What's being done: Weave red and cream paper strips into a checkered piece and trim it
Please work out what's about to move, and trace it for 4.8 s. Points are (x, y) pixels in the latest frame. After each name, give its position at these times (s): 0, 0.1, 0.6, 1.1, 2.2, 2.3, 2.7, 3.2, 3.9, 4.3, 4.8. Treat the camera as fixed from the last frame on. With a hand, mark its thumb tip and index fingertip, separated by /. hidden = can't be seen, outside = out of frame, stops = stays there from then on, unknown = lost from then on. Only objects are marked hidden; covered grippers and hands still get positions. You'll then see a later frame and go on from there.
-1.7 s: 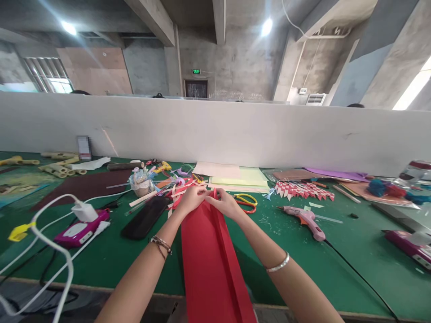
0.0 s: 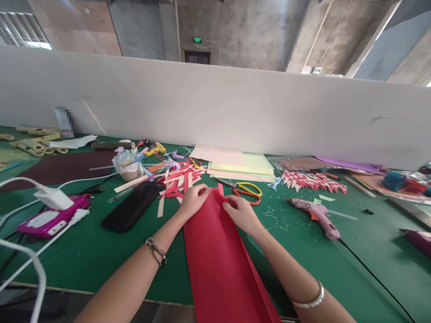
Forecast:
large red paper sheet: (220, 256) (219, 256) (219, 255) (219, 253) (219, 254) (219, 254) (220, 253) (219, 249) (221, 248) (221, 245) (221, 242)
long red paper strip: (247, 256) (247, 254) (249, 252) (249, 250) (244, 251) (245, 253) (251, 253) (252, 253) (251, 250) (251, 248) (249, 233)
left hand: (212, 188)/(208, 197) (211, 187)/(206, 196) (211, 187)/(204, 196) (208, 184)/(201, 194) (206, 187)/(204, 194) (208, 187)/(205, 195) (206, 186)/(202, 195) (201, 181)/(196, 190) (201, 182)/(197, 191) (199, 181)/(195, 190) (197, 178)/(188, 189)
right hand: (222, 204)/(222, 206) (225, 200)/(230, 211) (225, 199)/(230, 209) (226, 198)/(237, 208) (216, 211)/(218, 203) (213, 216)/(219, 201) (226, 203)/(230, 212) (224, 203)/(229, 214) (224, 212)/(228, 218) (225, 205)/(234, 216) (226, 201)/(229, 213)

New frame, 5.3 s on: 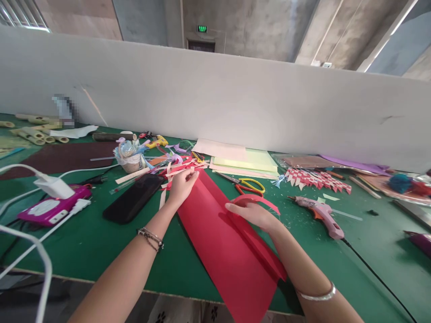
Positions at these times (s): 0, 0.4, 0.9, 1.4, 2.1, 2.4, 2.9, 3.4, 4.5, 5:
large red paper sheet: (222, 237) (223, 235) (222, 233) (220, 230) (219, 227) (218, 222) (217, 222) (215, 216) (214, 214) (211, 209)
long red paper strip: (251, 231) (248, 228) (248, 224) (247, 223) (248, 218) (249, 208) (244, 208) (248, 201) (246, 194) (245, 192)
left hand: (199, 172)/(191, 182) (197, 172)/(191, 181) (194, 170)/(192, 179) (191, 169)/(187, 180) (189, 168)/(188, 175) (187, 167)/(186, 174) (185, 166)/(184, 173) (179, 165)/(178, 173) (178, 165)/(178, 174) (174, 163)/(174, 172)
right hand: (227, 203)/(232, 210) (229, 204)/(239, 211) (230, 201)/(245, 209) (228, 201)/(233, 209) (231, 197)/(239, 209) (237, 190)/(235, 201) (232, 200)/(240, 209) (238, 194)/(248, 205) (236, 196)/(253, 202) (235, 196)/(243, 206)

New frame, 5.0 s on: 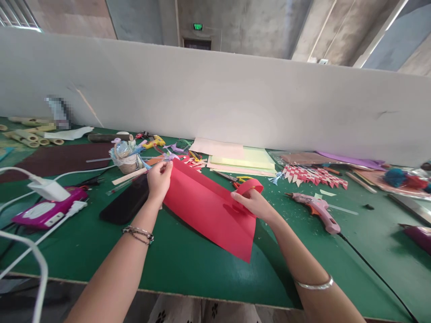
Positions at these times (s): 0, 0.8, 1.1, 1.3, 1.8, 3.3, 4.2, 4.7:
large red paper sheet: (209, 208) (208, 204) (207, 204) (207, 204) (206, 201) (196, 186) (184, 256) (187, 256)
long red paper strip: (242, 190) (251, 187) (247, 187) (244, 184) (252, 186) (256, 184) (198, 135) (231, 173)
left hand: (171, 163)/(171, 172) (167, 162)/(167, 171) (166, 163)/(167, 172) (166, 163)/(166, 172) (162, 161)/(165, 169) (147, 162)/(150, 170) (205, 192)/(203, 195) (212, 198)/(213, 199)
right hand: (232, 194)/(240, 204) (243, 186)/(255, 197) (234, 197)/(242, 202) (239, 189)/(250, 200) (247, 181)/(243, 192) (256, 180)/(251, 183) (216, 144)/(212, 149) (237, 165)/(239, 161)

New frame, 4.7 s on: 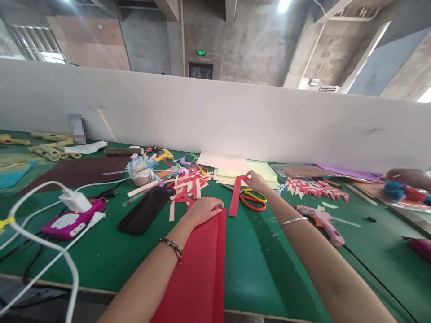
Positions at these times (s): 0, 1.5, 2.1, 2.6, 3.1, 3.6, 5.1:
large red paper sheet: (199, 267) (222, 245) (231, 244) stops
left hand: (222, 209)/(222, 210) (229, 267)/(229, 278) (229, 264)/(220, 276) (229, 261)/(214, 271) (220, 258)/(207, 267) (209, 268)/(204, 274) (186, 261)/(174, 272)
right hand: (243, 177)/(245, 174) (249, 264)/(243, 266) (252, 262)/(253, 272) (251, 263)/(257, 272) (251, 263)/(257, 272) (244, 267)/(245, 273) (233, 261)/(240, 272)

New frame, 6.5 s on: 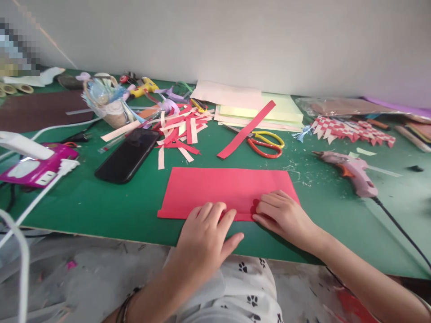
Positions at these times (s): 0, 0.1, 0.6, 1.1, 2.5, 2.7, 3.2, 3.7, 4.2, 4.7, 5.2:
left hand: (241, 232)/(233, 213) (239, 218)/(233, 217) (238, 214)/(230, 216) (224, 212)/(211, 219) (189, 210)/(177, 217) (186, 209)/(174, 217) (244, 248)/(248, 218) (202, 256)/(203, 211) (185, 272)/(190, 219) (183, 259)/(190, 216) (194, 235)/(194, 207)
right hand: (255, 214)/(259, 219) (255, 213)/(259, 218) (275, 213)/(281, 220) (276, 213)/(283, 220) (209, 261)/(205, 216) (218, 259)/(213, 211) (265, 254)/(265, 208) (264, 255)/(264, 208) (198, 278)/(203, 215) (257, 254)/(257, 209) (294, 225)/(291, 204)

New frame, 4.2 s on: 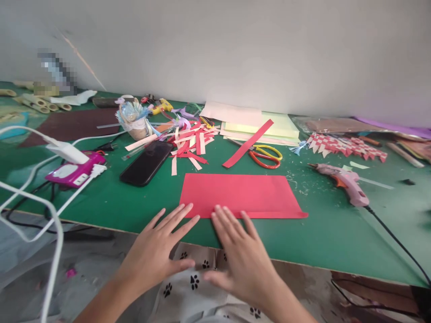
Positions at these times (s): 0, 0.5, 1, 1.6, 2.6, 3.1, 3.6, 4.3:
large red paper sheet: (239, 196) (237, 194) (236, 194) (230, 195) (221, 223) (223, 230) (249, 228) (244, 225)
left hand: (193, 265)/(199, 218) (192, 254)/(199, 215) (202, 232)/(203, 208) (233, 204)/(224, 212) (223, 195)/(213, 204) (245, 198)/(229, 207) (191, 182)/(187, 197) (250, 202)/(235, 207)
right hand: (206, 269)/(211, 214) (258, 253)/(258, 211) (292, 227)/(289, 209) (256, 204)/(254, 209) (306, 191)/(292, 183) (248, 205)/(262, 219) (278, 201)/(300, 216) (276, 200)/(286, 215)

